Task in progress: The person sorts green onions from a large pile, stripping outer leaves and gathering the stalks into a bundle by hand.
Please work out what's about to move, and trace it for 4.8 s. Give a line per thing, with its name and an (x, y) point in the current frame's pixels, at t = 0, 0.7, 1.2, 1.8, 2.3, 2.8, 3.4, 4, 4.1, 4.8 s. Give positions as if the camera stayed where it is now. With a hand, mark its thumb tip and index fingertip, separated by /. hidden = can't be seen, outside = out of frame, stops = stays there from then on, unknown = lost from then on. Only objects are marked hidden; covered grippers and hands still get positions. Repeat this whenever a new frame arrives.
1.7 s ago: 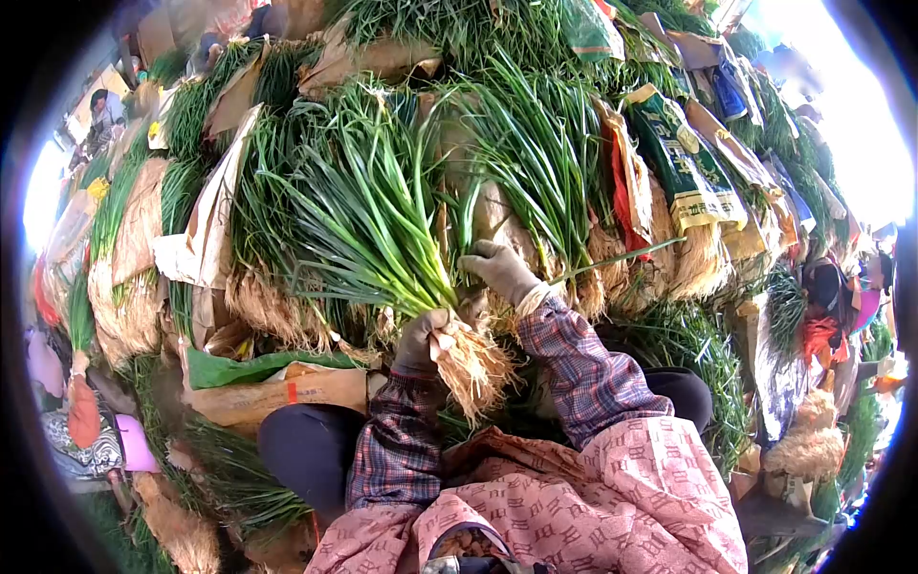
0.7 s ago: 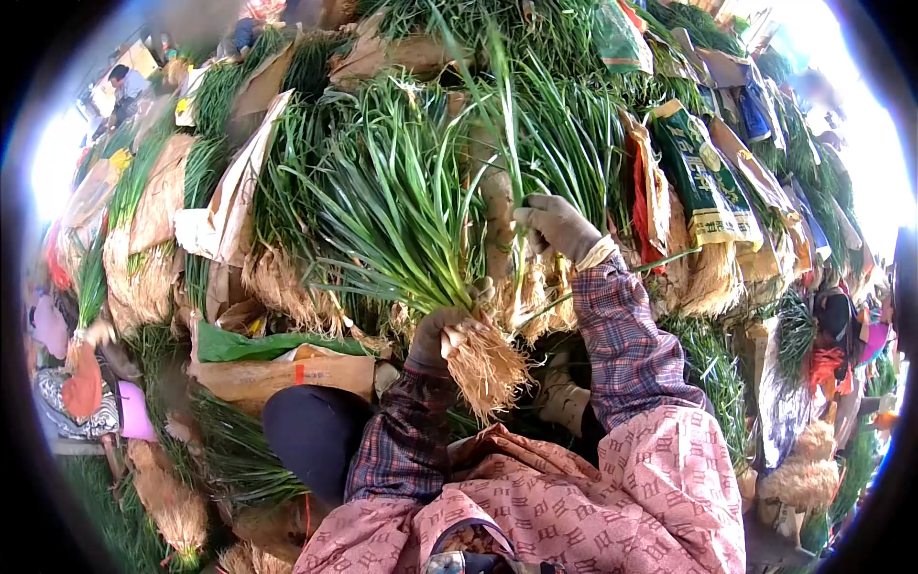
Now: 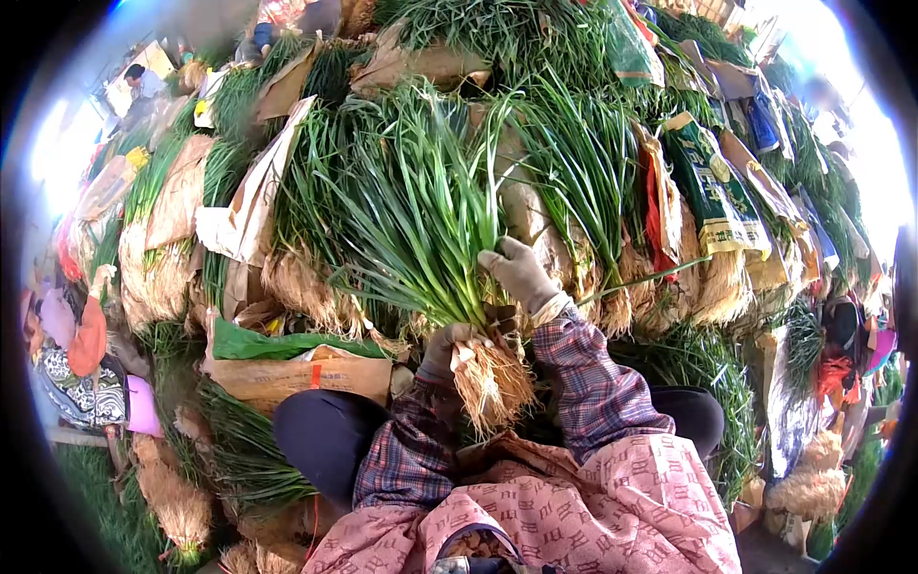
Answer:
large bundle of green onions: (438, 270) (438, 270) (452, 262) (433, 258) (466, 255) (436, 259) (430, 288) (434, 282) (432, 283) (434, 290)
left hand: (456, 328)/(479, 325) (452, 330)/(477, 314) (459, 329)/(485, 314) (443, 329)/(466, 306) (486, 316)/(517, 295) (451, 324)/(487, 295) (440, 347)/(460, 341) (451, 345)/(458, 356) (453, 346)/(466, 351) (434, 356)/(478, 330)
right hand: (484, 248)/(485, 243) (577, 212)/(570, 223) (507, 229)/(501, 235) (653, 246)/(656, 246) (689, 361)/(681, 351) (621, 232)/(615, 229) (507, 296)/(519, 303) (494, 287)/(489, 284) (497, 271)/(487, 273) (474, 258)/(462, 262)

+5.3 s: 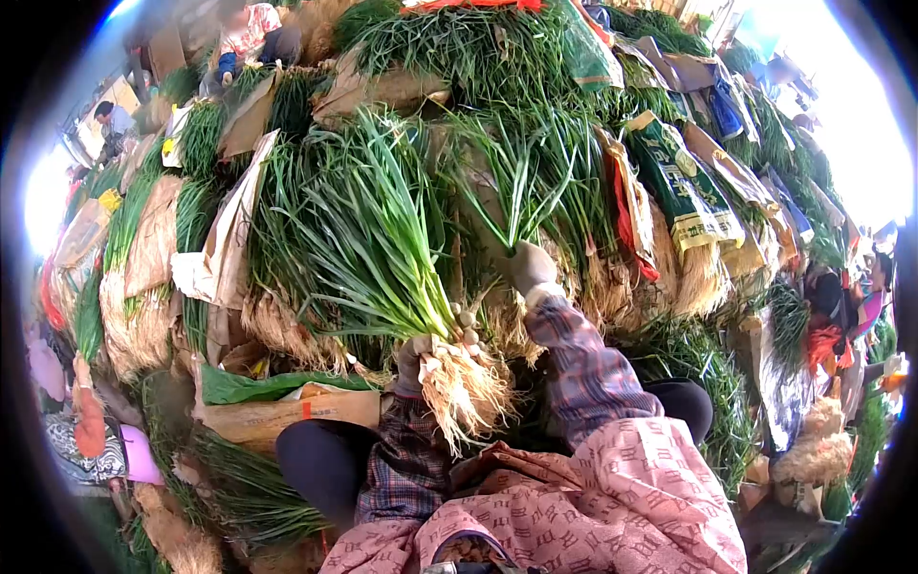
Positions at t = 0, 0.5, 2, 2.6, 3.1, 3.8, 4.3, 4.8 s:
large bundle of green onions: (404, 276) (431, 293) (416, 299) (413, 297) (414, 287) (417, 295) (416, 283) (420, 293)
left hand: (421, 340)/(460, 307) (466, 348)/(465, 361) (427, 350)/(463, 329) (434, 356)/(460, 316) (429, 344)/(451, 350) (430, 348)/(456, 330) (436, 349)/(449, 351) (440, 345)/(470, 334)
right hand: (495, 256)/(512, 257) (486, 296)/(481, 281) (470, 286)/(461, 290) (478, 295)/(479, 319) (519, 218)/(531, 218) (460, 261)/(451, 264) (528, 240)/(541, 240) (482, 273)/(474, 275)

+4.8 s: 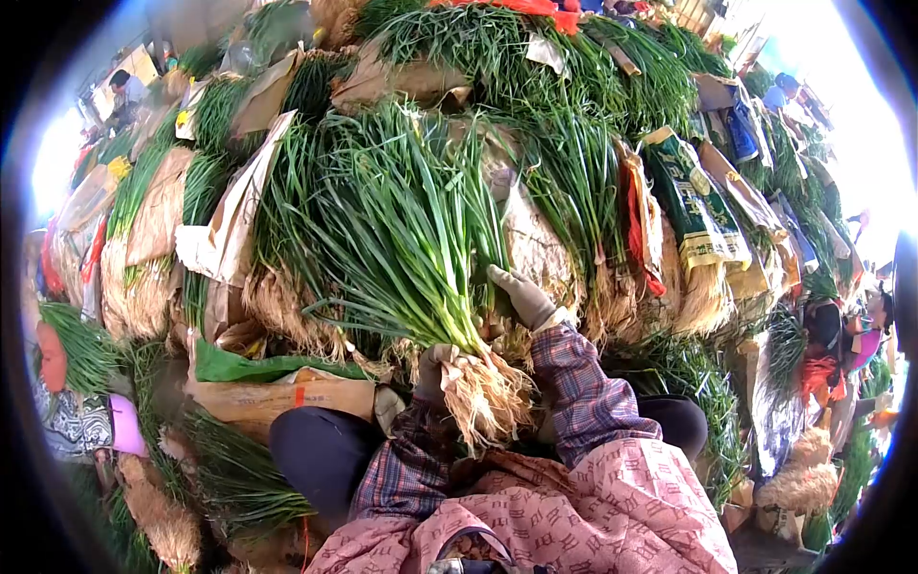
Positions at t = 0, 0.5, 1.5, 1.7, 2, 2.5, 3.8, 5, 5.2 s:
large bundle of green onions: (427, 287) (436, 289) (442, 296) (437, 296) (440, 289) (417, 282) (438, 285) (400, 285) (396, 292)
left hand: (443, 341)/(474, 332) (450, 353)/(463, 357) (450, 347)/(467, 352) (439, 353)/(456, 355) (440, 351)/(457, 355) (427, 352)/(456, 338) (444, 348)/(474, 322) (393, 342)/(404, 336) (389, 340)/(398, 335)
right hand: (492, 272)/(484, 273) (504, 256)/(515, 259) (485, 310)/(487, 299) (520, 280)/(519, 274) (497, 275)/(493, 271) (690, 336)/(685, 320) (522, 314)/(533, 308) (443, 288)/(440, 273) (454, 301)/(455, 286)

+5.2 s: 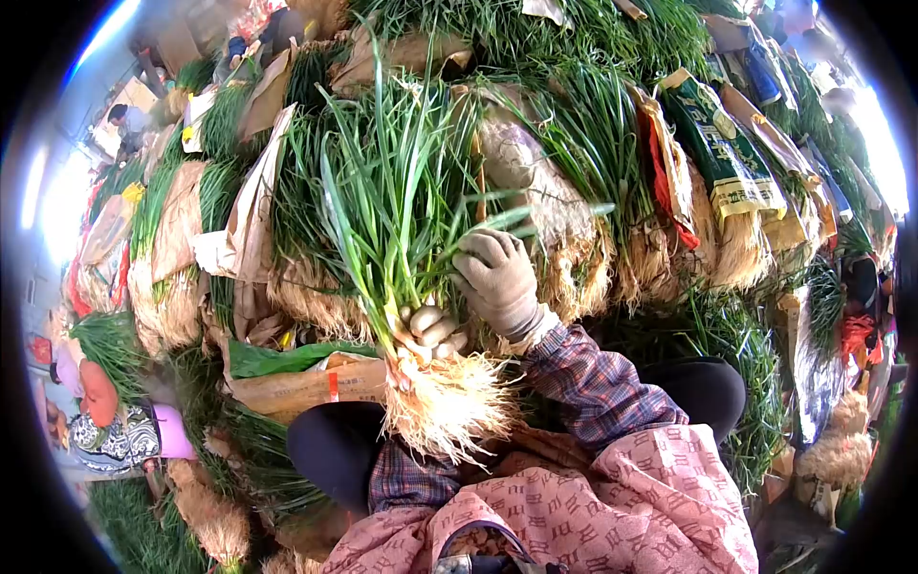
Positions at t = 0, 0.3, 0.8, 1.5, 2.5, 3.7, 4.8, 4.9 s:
large bundle of green onions: (399, 270) (402, 277) (430, 277) (446, 284) (459, 271) (478, 273) (487, 237) (488, 184)
left hand: (398, 319)/(404, 314) (404, 336)/(418, 313) (430, 329)/(448, 311) (462, 336)/(471, 334) (504, 337)/(515, 342) (514, 332)/(530, 330) (497, 316)/(530, 303) (488, 296)/(521, 292)
right hand: (462, 272)/(459, 256) (500, 223)/(496, 224) (474, 253)/(475, 257) (512, 241)/(507, 245) (482, 214)/(482, 187) (513, 219)/(514, 222) (531, 304)/(522, 279) (544, 314)/(529, 304)

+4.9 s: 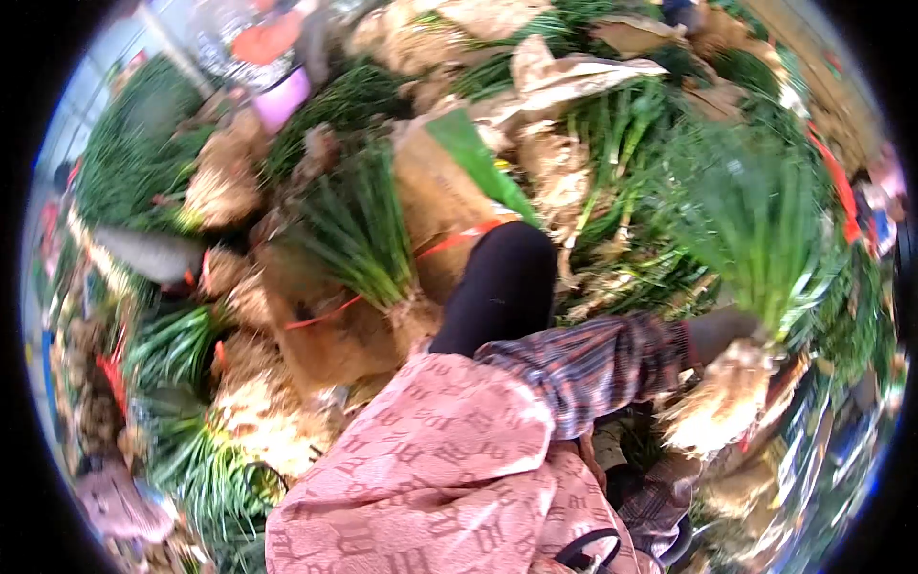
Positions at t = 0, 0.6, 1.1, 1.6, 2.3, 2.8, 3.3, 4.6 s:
large bundle of green onions: (760, 287) (377, 100) (372, 241) (427, 248) stops
handful of untrimmed green onions: hidden hidden hidden (767, 373) (771, 370) (801, 330) (740, 307) (739, 295)
left hand: (757, 334)/(763, 351) (390, 159)/(389, 157) (386, 310)/(379, 306) (374, 208)/(365, 200) (691, 327)/(678, 311) (723, 314)/(716, 315) (686, 305)/(686, 303) (681, 318)/(674, 307)
right hand: (729, 372)/(722, 359) (684, 384)/(677, 382) (670, 399)/(672, 385) (724, 388)/(723, 399) (754, 392)/(771, 392) (783, 338)/(778, 334) (704, 336)/(704, 346) (710, 310)/(705, 313)

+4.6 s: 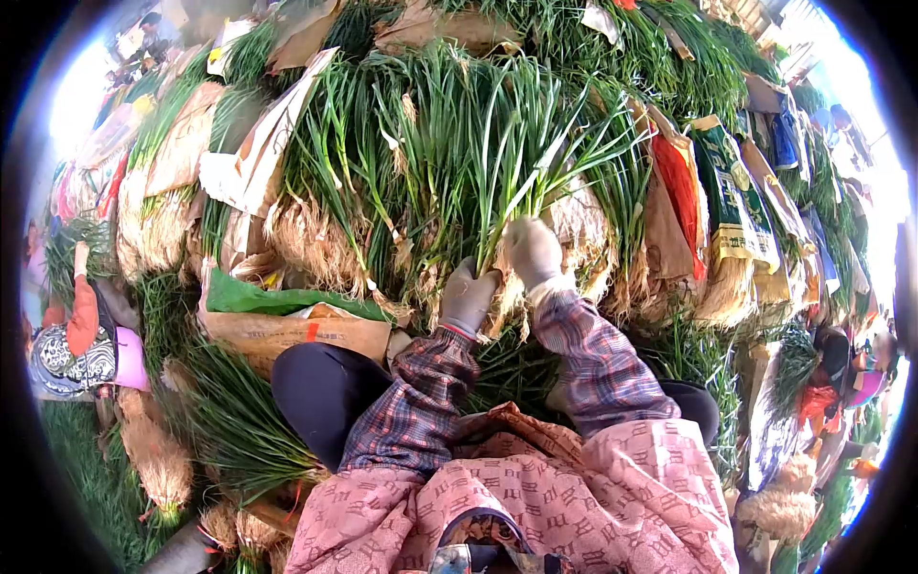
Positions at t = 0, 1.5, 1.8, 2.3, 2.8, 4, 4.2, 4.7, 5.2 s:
handful of untrimmed green onions: (528, 194) (560, 191) (560, 191) (560, 191) (560, 191) (566, 177) (539, 195) (553, 193) (539, 196)
small bunch of green onions: (485, 230) (417, 190) (462, 223) (461, 238) (468, 240) (483, 216) (494, 226) (488, 229) (446, 216)
left hand: (493, 271)/(482, 263) (455, 236)/(473, 230) (501, 261)/(515, 263) (498, 274)/(503, 271) (484, 275)/(498, 283) (510, 257)/(511, 259) (530, 263)/(530, 263) (501, 265)/(518, 272) (477, 255)/(487, 256)
right hand: (525, 221)/(526, 226) (567, 215)/(566, 221) (544, 256)/(534, 267) (553, 233)/(547, 243) (589, 196)/(573, 193) (556, 193)/(565, 203) (522, 214)/(521, 224) (570, 206)/(563, 203) (525, 222)/(527, 221)

